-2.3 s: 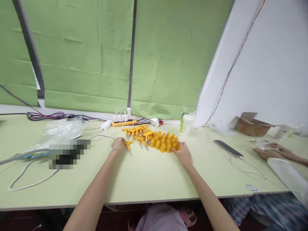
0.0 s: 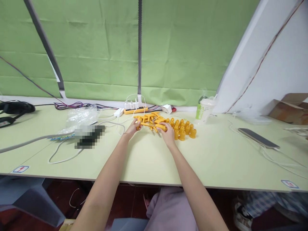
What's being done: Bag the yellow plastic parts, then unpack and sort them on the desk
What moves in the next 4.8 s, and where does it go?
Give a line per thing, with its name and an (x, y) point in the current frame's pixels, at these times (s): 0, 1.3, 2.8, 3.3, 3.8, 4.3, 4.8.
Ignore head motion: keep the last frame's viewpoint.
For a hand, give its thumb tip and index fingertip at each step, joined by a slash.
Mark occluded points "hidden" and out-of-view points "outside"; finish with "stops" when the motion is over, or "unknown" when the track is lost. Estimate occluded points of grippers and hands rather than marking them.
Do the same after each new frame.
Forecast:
yellow plastic sleeve: (161, 127) (154, 127) (156, 130) (157, 128) stops
left hand: (143, 121)/(139, 122) (146, 124)/(145, 122) (148, 125)/(145, 123) (146, 122)/(146, 124) (147, 124)/(145, 124) (146, 123)/(143, 124) (148, 124)/(144, 126)
right hand: (159, 127)/(159, 125) (159, 127)/(159, 128) (162, 125)/(158, 132) (157, 130)/(157, 126) (157, 132)/(159, 127) stops

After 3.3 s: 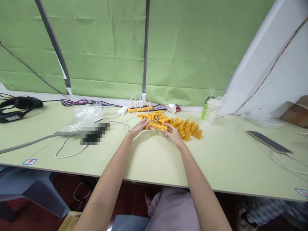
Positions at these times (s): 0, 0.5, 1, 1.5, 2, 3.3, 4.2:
left hand: (150, 121)/(150, 123) (152, 123)/(150, 123) (150, 121)/(147, 123) (153, 123)/(148, 124) (152, 126)/(149, 123) (156, 128)/(150, 123) (152, 122)/(149, 124)

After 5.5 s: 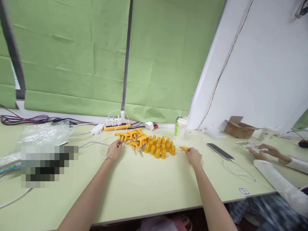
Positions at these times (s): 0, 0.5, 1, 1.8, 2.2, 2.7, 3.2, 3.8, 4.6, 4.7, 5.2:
yellow T-handle corkscrew: hidden (123, 142) (125, 142) (129, 145) (130, 143) (120, 139) (120, 141) (128, 143) stops
yellow plastic sleeve: (172, 151) (164, 153) (166, 147) (143, 151) (148, 146) (140, 146) (146, 142) (144, 143) (141, 143) stops
left hand: (121, 144)/(122, 144) (122, 145)/(124, 145) (123, 145)/(125, 145) (130, 149)/(133, 142) (132, 145)/(131, 142) (121, 134)/(118, 139) (122, 135)/(120, 140) (130, 138)/(127, 142) stops
right hand: (187, 151)/(186, 153) (165, 148)/(166, 143) (169, 147)/(167, 144) (140, 151)/(140, 152) (143, 143)/(143, 144) (137, 153)/(138, 141) (144, 145)/(144, 141) unknown

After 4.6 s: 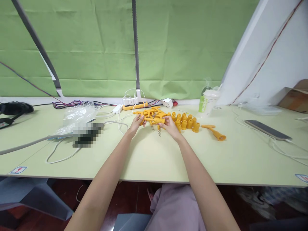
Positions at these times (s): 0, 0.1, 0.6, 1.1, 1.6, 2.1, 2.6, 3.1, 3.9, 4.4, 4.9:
right hand: (159, 123)/(163, 119) (159, 122)/(164, 119) (160, 120)/(162, 119) (164, 118)/(161, 123) (161, 120)/(160, 122) (158, 123)/(160, 120) (160, 121)/(161, 118) (162, 118)/(161, 127) stops

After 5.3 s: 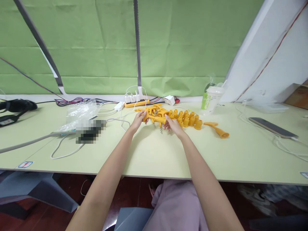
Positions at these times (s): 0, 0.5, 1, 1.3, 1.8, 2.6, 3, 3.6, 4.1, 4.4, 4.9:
yellow T-handle corkscrew: (147, 117) (146, 117) (145, 117) (145, 117) (155, 120) (204, 117) (194, 114) (171, 110) (171, 116) stops
yellow plastic sleeve: (161, 119) (159, 119) (158, 119) (158, 119) (165, 132) (205, 133) (184, 126) (158, 114) (158, 117) stops
left hand: (148, 111)/(147, 116) (147, 110)/(145, 115) (146, 111)/(145, 116) (146, 111)/(145, 116) (157, 115)/(155, 121) (152, 120)/(151, 123) (160, 124)/(158, 122) (156, 119)/(154, 113) (157, 121)/(156, 115) (157, 123)/(157, 116) (157, 123)/(156, 116)
right hand: (165, 114)/(163, 126) (163, 117)/(163, 125) (161, 118)/(161, 122) (161, 119)/(161, 120) (155, 125)/(156, 127) (201, 123)/(202, 123) (188, 117)/(190, 119) (173, 113)/(170, 118) (171, 114)/(171, 114) stops

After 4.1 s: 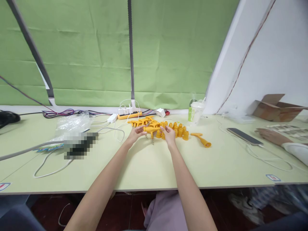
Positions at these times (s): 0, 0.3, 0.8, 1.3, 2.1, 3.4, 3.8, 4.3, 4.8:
yellow T-handle corkscrew: (161, 128) (161, 129) (161, 129) (161, 125) hidden (193, 134) stops
yellow plastic sleeve: (150, 129) (150, 130) (150, 131) (150, 129) hidden (201, 141) stops
yellow plastic sleeve: hidden hidden hidden hidden hidden (174, 136) (177, 132) (155, 137) (158, 134)
left hand: (148, 133)/(148, 127) (148, 134)/(148, 127) (148, 135)/(147, 128) (147, 133)/(146, 127) (149, 133)/(149, 129) (141, 132)/(142, 130) (141, 131)/(141, 130) (142, 131)/(142, 130) (141, 123)/(144, 125)

